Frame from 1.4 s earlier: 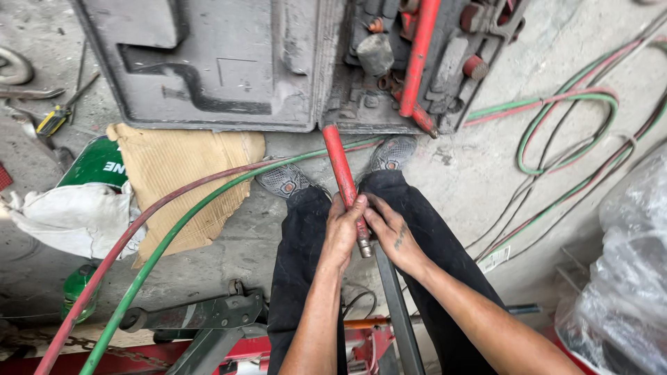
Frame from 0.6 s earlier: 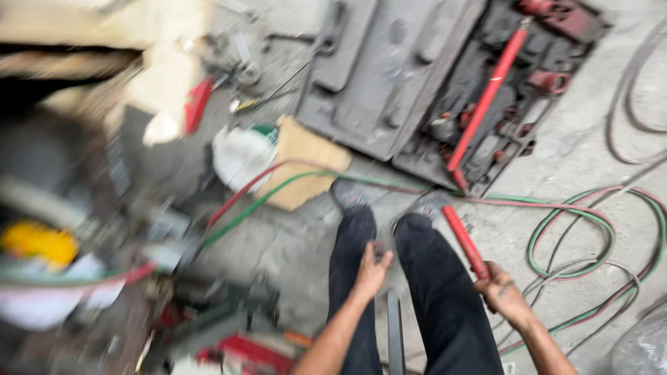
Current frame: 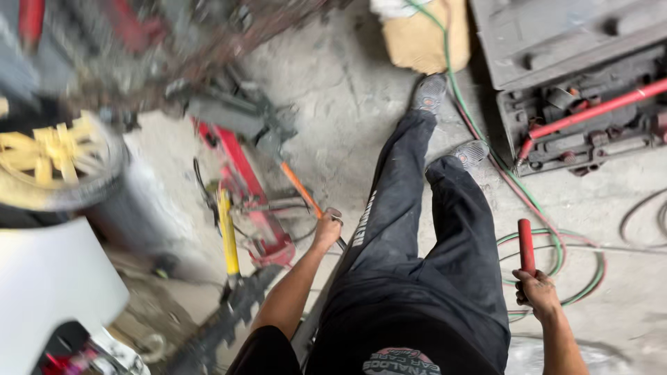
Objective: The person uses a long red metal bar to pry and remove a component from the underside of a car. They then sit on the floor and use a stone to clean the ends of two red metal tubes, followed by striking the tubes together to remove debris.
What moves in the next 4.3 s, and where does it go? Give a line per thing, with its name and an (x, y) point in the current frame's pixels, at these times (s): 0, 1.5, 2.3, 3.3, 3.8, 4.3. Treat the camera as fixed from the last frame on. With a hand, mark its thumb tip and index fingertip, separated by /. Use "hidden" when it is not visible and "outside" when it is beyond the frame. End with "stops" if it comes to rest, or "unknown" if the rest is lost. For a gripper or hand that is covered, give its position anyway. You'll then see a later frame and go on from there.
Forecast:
medium red extension tube: (526, 255) (400, 201) (397, 203) (257, 149) (236, 142) (236, 173)
left hand: (340, 214)/(343, 208) (328, 211)/(323, 211) (320, 225)/(317, 219) (309, 251)/(303, 251) (344, 303)/(336, 289) (333, 288)/(331, 284)
right hand: (504, 259)/(509, 264) (398, 219)/(405, 222) (388, 215)/(391, 219) (261, 166)/(271, 162) (246, 156)/(252, 150) (239, 181)/(245, 176)

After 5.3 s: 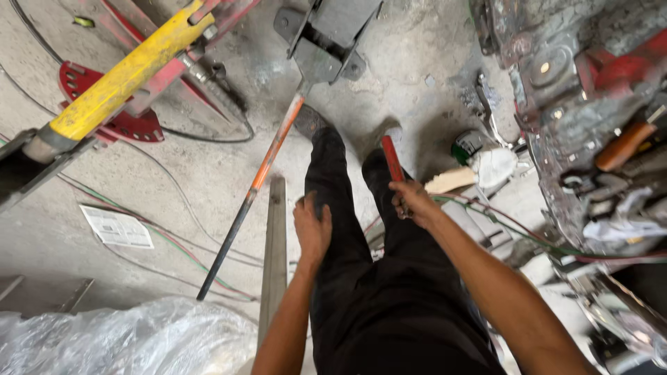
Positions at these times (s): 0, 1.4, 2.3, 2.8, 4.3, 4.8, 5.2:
medium red extension tube: (395, 170) (389, 93) (405, 151) (438, 258) (364, 342) (407, 302) (404, 317)
left hand: (325, 206)/(312, 191) (304, 152)/(273, 130) (325, 162)/(309, 136) (374, 264)/(386, 252) (389, 335)/(389, 332) (400, 278)/(400, 273) (401, 272)/(403, 272)
right hand: (392, 185)/(395, 190) (371, 92)/(371, 98) (401, 160)/(399, 169) (435, 290)/(431, 283) (355, 372)/(353, 359) (395, 311)/(394, 306) (397, 311)/(394, 310)

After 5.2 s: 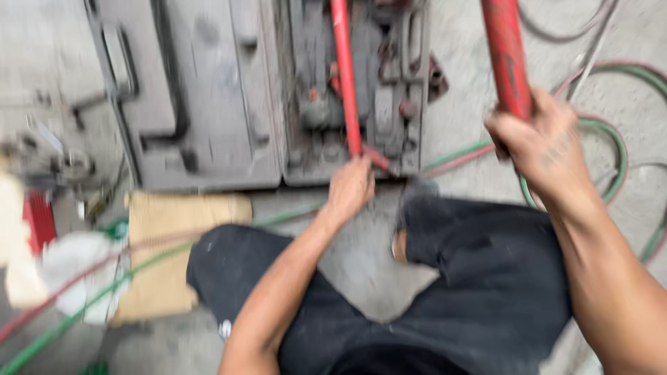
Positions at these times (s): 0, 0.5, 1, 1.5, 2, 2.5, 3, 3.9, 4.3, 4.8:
medium red extension tube: (509, 57) (555, 178) (529, 198) (459, 163) (439, 109) (466, 103) (554, 164) (510, 168) (487, 153) (471, 113)
long red extension tube: (344, 57) (347, 71) (345, 67) (323, 148) (282, 215) (345, 95) (400, 91) (400, 91) (400, 91) (337, 135)
left hand: (380, 165)/(378, 152) (370, 153)/(364, 147) (365, 126)/(350, 119) (359, 182)/(356, 170) (361, 228)/(359, 215) (376, 151)/(361, 140) (442, 75)/(440, 69) (307, 21)/(303, 15) (346, 139)/(317, 118) (372, 178)/(365, 163)
right hand: (492, 124)/(496, 127) (538, 235)/(534, 223) (521, 242)/(512, 226) (459, 222)/(471, 210) (419, 155)/(445, 135) (471, 170)/(495, 147) (528, 222)/(549, 207) (499, 220)/(521, 198) (481, 206)/(502, 186) (471, 176)/(494, 153)

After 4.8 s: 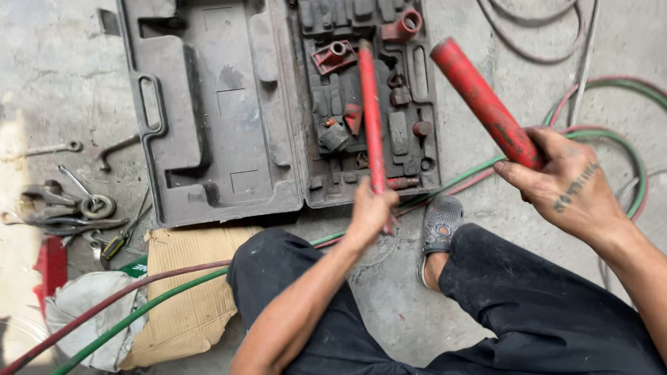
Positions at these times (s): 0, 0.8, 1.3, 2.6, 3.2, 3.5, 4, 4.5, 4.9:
medium red extension tube: (490, 109) (427, 136) (434, 130) (433, 124) (481, 140) (435, 116) (428, 127) (440, 139) (444, 139)
long red extension tube: (373, 125) (347, 166) (361, 175) (363, 167) (365, 165) (368, 162) stops
left hand: (395, 196)/(385, 183) (409, 194)/(405, 194) (427, 215)/(420, 209) (430, 212)/(423, 208) (431, 207)/(426, 205) (437, 210)/(428, 205) (431, 207)/(422, 199) (437, 206)/(426, 203) (438, 209)/(426, 200)
right hand: (502, 168)/(519, 146) (466, 153)/(471, 133) (489, 122)/(495, 121) (481, 133)/(476, 113) (521, 154)/(522, 140) (457, 153)/(472, 133) (458, 138)/(470, 120) (474, 141)/(486, 118) (479, 155)/(489, 125)

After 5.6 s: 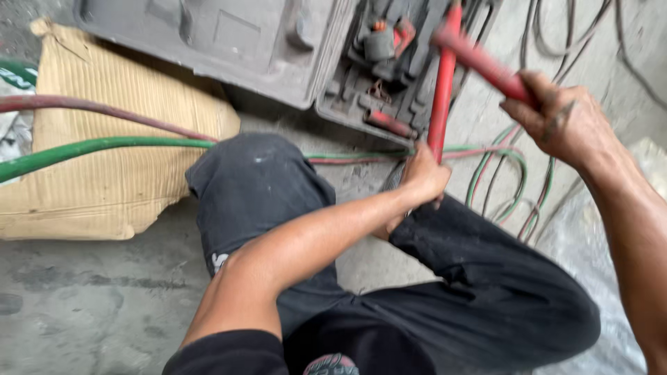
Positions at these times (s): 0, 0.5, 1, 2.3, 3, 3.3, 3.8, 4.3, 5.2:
medium red extension tube: (493, 72) (485, 95) (474, 97) (484, 97) (505, 168) (503, 177) (519, 196) (516, 203) (481, 177)
long red extension tube: (444, 85) (442, 80) (444, 75) (441, 78) (427, 75) (431, 65) (430, 78) stops
left hand: (441, 166)/(427, 154) (440, 160)/(421, 142) (437, 156)/(421, 147) (432, 157)/(409, 139) (401, 162)/(387, 148) (411, 162)/(394, 137) (509, 190)/(526, 173) (510, 205)/(525, 196) (475, 149)/(487, 155)
right hand: (499, 108)/(512, 88) (502, 123)/(522, 111) (489, 117)/(506, 110) (492, 120)/(513, 112) (515, 204)/(520, 186) (516, 213)/(515, 200) (510, 217)/(503, 196) (501, 218)/(496, 196) (467, 204)/(467, 188)

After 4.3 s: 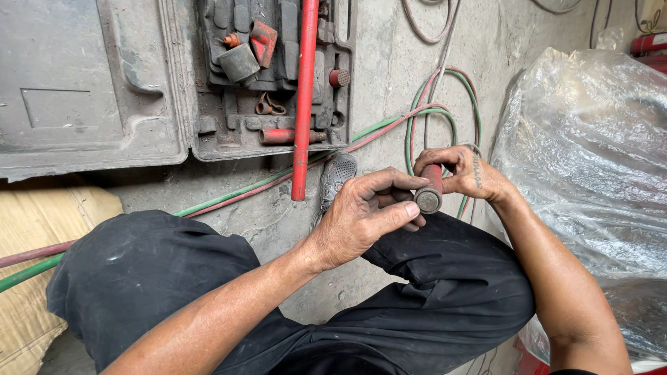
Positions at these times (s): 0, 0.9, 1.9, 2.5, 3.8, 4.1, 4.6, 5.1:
medium red extension tube: (430, 187) (391, 171) (362, 118) (370, 143) (228, 130) (261, 131) (237, 130) (257, 145)
short red extension tube: (287, 136) (287, 136) (287, 136) (287, 136) (287, 136) (287, 136) (293, 122) (300, 105)
left hand: (414, 208)/(428, 189) (368, 153)/(386, 151) (370, 126)/(355, 112) (373, 129)/(364, 118) (258, 95)/(245, 116) (296, 129)/(275, 144) (268, 130)/(253, 140) (284, 151)/(265, 151)
right hand: (428, 198)/(417, 176) (389, 198)/(387, 179) (372, 157)/(369, 138) unknown

